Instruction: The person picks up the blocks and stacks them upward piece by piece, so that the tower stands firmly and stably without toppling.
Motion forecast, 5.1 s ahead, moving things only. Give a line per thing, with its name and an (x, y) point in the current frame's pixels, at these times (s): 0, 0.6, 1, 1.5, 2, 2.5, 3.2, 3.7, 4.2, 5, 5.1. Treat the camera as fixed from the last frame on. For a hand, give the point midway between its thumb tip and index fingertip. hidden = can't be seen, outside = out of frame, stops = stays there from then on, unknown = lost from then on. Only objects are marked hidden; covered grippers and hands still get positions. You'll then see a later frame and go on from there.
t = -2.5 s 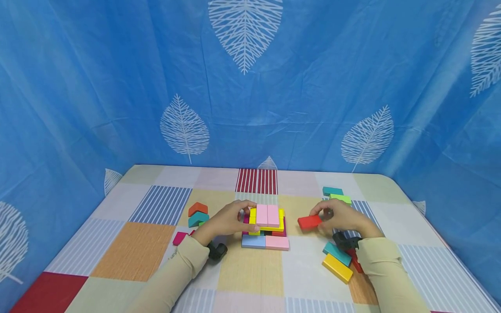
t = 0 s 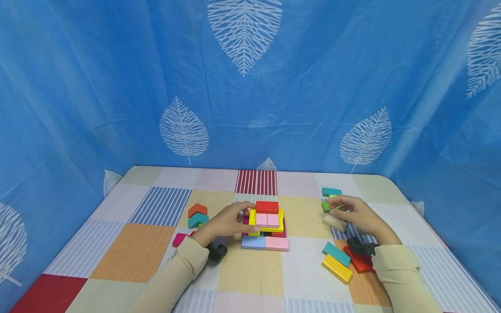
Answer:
plain wooden block: (335, 223) (335, 222) (334, 222) (315, 213) (294, 216) (275, 220) (270, 218) stops
right hand: (331, 209) (343, 227) (341, 226) (323, 216) (303, 216) (285, 220) (281, 220) (281, 216) (278, 213) (342, 207) (343, 208)

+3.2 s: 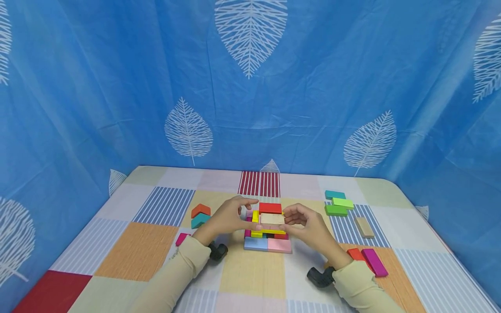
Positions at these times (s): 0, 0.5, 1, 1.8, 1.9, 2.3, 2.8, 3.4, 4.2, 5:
green block: (337, 210) (337, 210) (337, 210) (336, 211) (336, 210) (329, 211) (319, 208) (298, 201) (273, 205) (271, 205)
right hand: (284, 221) (284, 218) (280, 215) (345, 210) (346, 211) (339, 217) (329, 212) (309, 204) (283, 206) (281, 207)

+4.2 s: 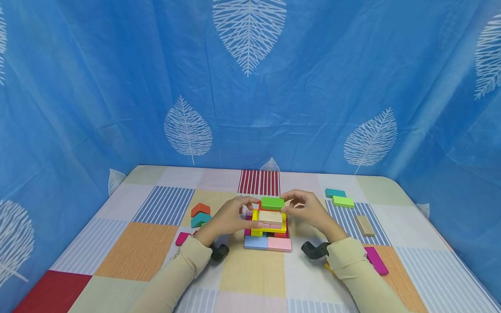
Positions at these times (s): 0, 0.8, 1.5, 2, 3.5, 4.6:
lime green block: (343, 202) (343, 202) (343, 202) (343, 202) (324, 201) (288, 213)
right hand: (283, 205) (281, 205) (322, 188) (349, 193) (332, 205) (299, 216)

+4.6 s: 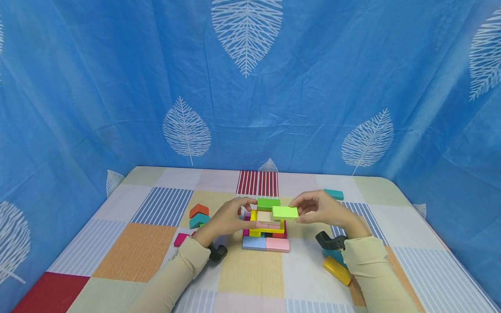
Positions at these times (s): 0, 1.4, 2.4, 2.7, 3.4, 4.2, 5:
lime green block: (285, 212) (269, 213) stops
teal block: (334, 255) (334, 255) (334, 255) (334, 255) (336, 254) (325, 240) (299, 203)
right hand: (296, 215) (280, 212) (308, 223) (327, 238) (337, 257) (328, 240) (307, 206)

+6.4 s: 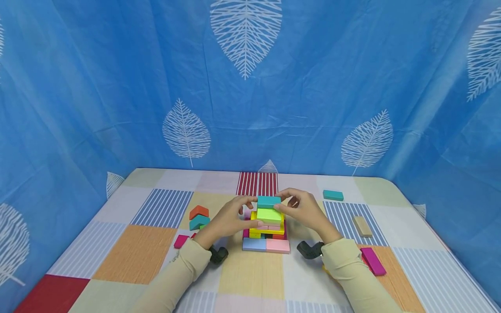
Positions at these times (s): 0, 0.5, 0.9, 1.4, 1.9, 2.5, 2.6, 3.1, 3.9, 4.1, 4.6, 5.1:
teal block: (333, 195) (333, 195) (333, 195) (333, 195) (328, 197) (308, 196) (306, 198) (291, 208) (270, 211) stops
right hand: (278, 203) (297, 191) (329, 185) (345, 195) (338, 200) (317, 199) (315, 201) (300, 211) (282, 215) (282, 212) (279, 209) (299, 221)

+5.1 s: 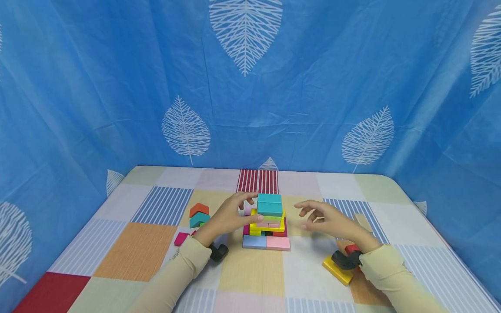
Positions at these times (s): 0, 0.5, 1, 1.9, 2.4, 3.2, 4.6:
yellow block: (337, 271) (337, 271) (320, 268) (297, 198) (277, 196) (270, 196) (270, 196)
right hand: (300, 218) (335, 263) (328, 266) (307, 201) (288, 197) (281, 197) (364, 212)

